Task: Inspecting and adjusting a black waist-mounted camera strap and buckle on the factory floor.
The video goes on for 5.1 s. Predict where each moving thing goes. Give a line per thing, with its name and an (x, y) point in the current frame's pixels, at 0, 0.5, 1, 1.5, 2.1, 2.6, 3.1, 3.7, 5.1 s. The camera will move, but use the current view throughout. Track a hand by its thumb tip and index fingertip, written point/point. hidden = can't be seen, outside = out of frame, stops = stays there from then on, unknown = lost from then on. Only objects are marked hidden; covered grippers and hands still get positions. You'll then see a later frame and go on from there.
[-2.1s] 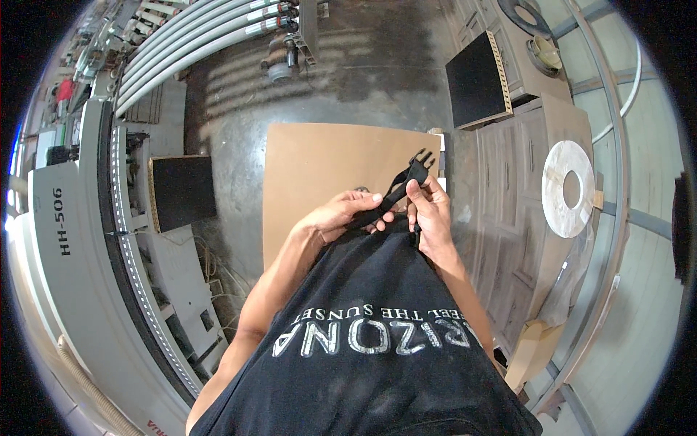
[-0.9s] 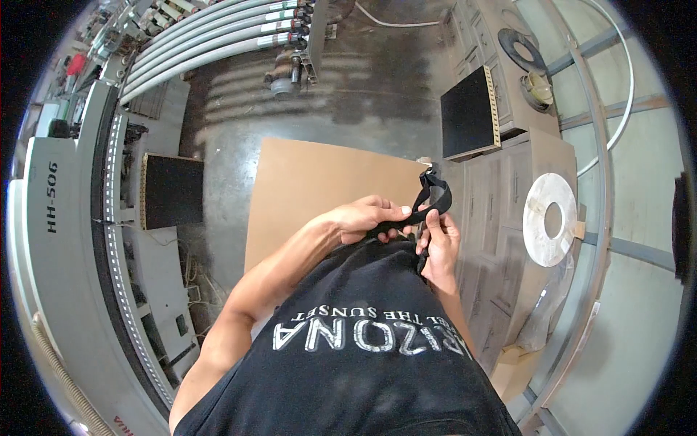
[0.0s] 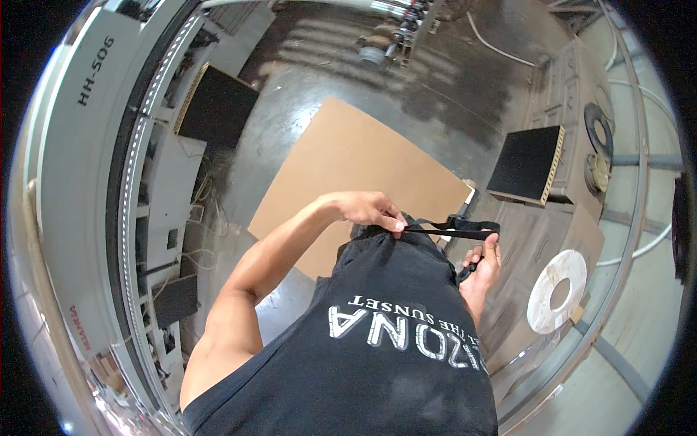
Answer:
black waist pouch with buckle strap: (457, 227) (414, 199) (427, 201) (447, 189) (430, 234) (443, 241) (460, 247) (421, 191) (562, 106)
left hand: (403, 230)/(403, 229) (398, 219)/(394, 231) (386, 230)/(388, 226) (423, 192)/(425, 196) (420, 232)/(452, 185) (400, 229)/(429, 188) (456, 243)/(455, 243) (469, 163)/(464, 174) (557, 113)/(552, 116)
right hand: (496, 234)/(485, 233) (447, 223)/(435, 219) (464, 210)/(447, 214) (448, 225)/(437, 227) (423, 234)/(447, 219) (462, 255)/(466, 247) (467, 254)/(469, 243) (528, 237)/(513, 242) (553, 58)/(545, 69)

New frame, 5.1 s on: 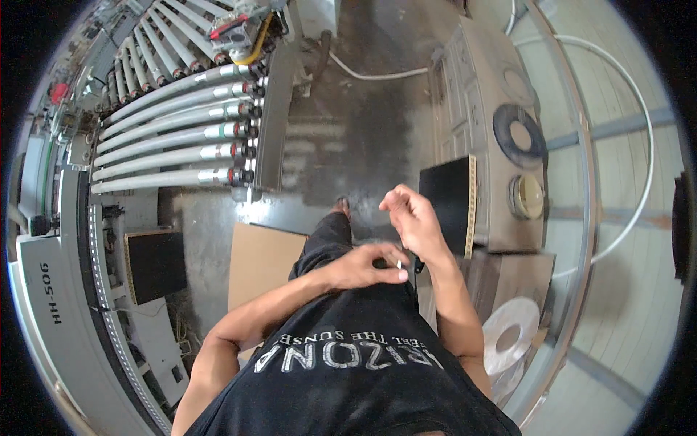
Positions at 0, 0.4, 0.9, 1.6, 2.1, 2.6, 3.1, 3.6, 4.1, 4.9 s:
black waist pouch with buckle strap: (412, 265) (406, 115) (409, 23) outside outside outside outside outside outside outside
left hand: (405, 278)/(409, 265) (410, 133)/(410, 139) (409, 19)/(412, 22) outside outside outside outside outside outside outside
right hand: (389, 193)/(384, 209) (387, 72)/(387, 78) (420, 27)/(420, 29) outside outside outside outside outside outside outside

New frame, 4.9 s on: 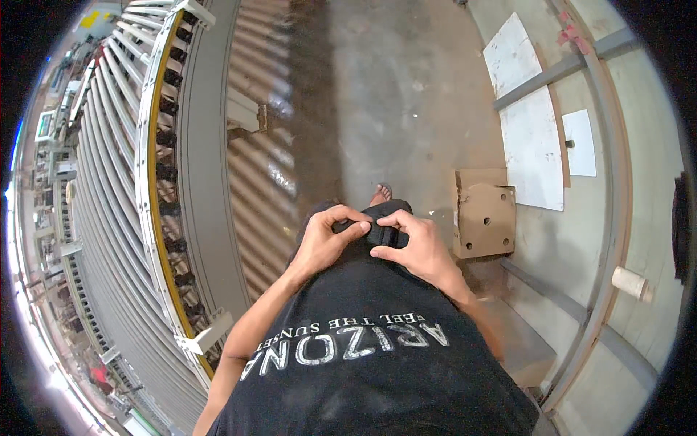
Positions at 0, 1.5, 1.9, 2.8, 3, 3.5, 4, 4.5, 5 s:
black waist pouch with buckle strap: (380, 233) (367, 183) (363, 178) (360, 167) (361, 162) (371, 161) (375, 170) (448, 122) outside
left hand: (365, 226)/(366, 222) (353, 173)/(352, 175) (349, 164)/(344, 175) (348, 147)/(354, 170) (345, 148)/(345, 163) (323, 123)/(336, 130) (355, 200)/(376, 155) (255, 169)/(265, 166) (280, 183)/(280, 181)
right hand: (376, 251)/(384, 221) (358, 195)/(369, 169) (374, 191)/(387, 173) (370, 183)/(375, 168) (369, 176)/(374, 163) (386, 164)/(386, 157) (398, 151)/(396, 150) (479, 113)/(470, 111) outside

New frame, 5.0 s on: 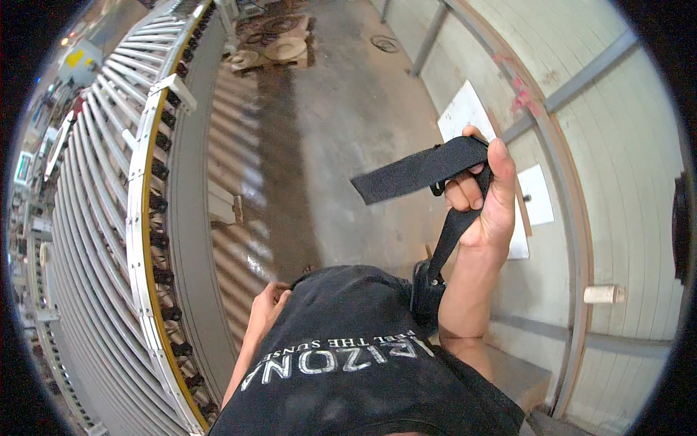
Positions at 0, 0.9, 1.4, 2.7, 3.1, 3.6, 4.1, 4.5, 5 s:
black waist pouch with buckle strap: (449, 174) (182, 189) (199, 210) (255, 152) (256, 159) (269, 179) (267, 207) (250, 170) (274, 180)
left hand: (288, 293)/(285, 289) (212, 220)/(223, 178) (182, 200)/(181, 156) (139, 49)/(136, 31) (153, 6)/outside (228, 73)/(237, 56) (249, 116)/(249, 98) (215, 135)/(218, 119) (240, 116)/(245, 100)
right hand: (499, 143)/(464, 129) (141, 44)/(139, 76) (158, 130)/(165, 122) (273, 156)/(277, 137) (277, 163)/(273, 124) (252, 123)/(274, 97) (272, 137)/(284, 148) (332, 167)/(340, 176) (280, 127)/(290, 147)

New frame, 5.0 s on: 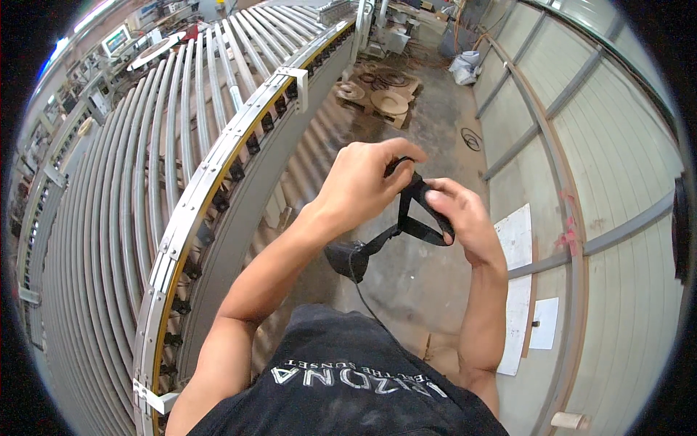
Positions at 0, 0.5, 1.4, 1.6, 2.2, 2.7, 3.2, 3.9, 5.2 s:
black waist pouch with buckle strap: (404, 223) (388, 215) (410, 251) (415, 239) (418, 232) (403, 234) (381, 231) (395, 231) (386, 248)
left hand: (410, 164)/(417, 154) (380, 201)/(388, 194) (410, 208)/(411, 217) (412, 185)/(413, 196) (417, 181)/(415, 195) (391, 184)/(389, 197) (322, 119)/(332, 131) (434, 143)/(421, 160) (374, 180)/(374, 160)
right hand: (430, 190)/(424, 206) (461, 218)/(456, 224) (474, 204)/(452, 204) (433, 235)/(418, 230) (407, 234)/(406, 219) (382, 245)/(390, 213) (381, 263)/(396, 243) (364, 258)/(377, 246) (381, 272)/(387, 255)

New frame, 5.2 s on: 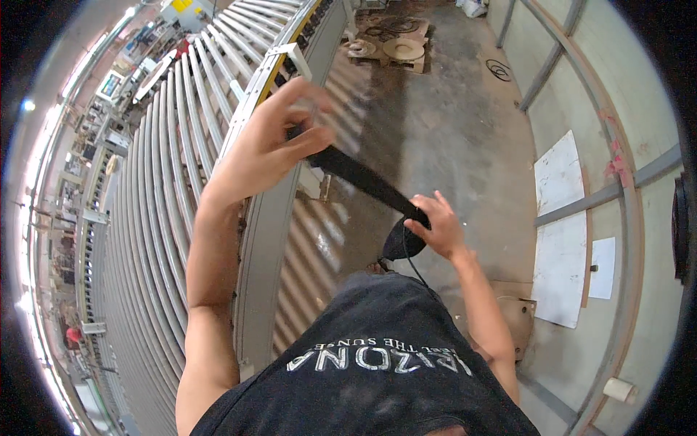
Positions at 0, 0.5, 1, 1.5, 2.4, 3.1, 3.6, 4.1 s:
black waist pouch with buckle strap: (394, 201) (417, 211) (446, 253) (531, 395) (278, 284) (400, 266) (407, 279) (412, 277)
left hand: (338, 130)/(334, 109) (482, 151)/(477, 131) (338, 321)/(334, 321) (362, 326)/(361, 329) (264, 260)/(269, 261) (391, 277)/(392, 258) (401, 291)/(400, 264) (398, 286)/(404, 265)
right hand: (407, 226)/(413, 207) (472, 173)/(477, 160) (523, 276)/(536, 280) (567, 359)/(565, 375) (553, 295)/(542, 312) (420, 250)/(415, 262) (418, 258)/(414, 270) (431, 254)/(421, 269)

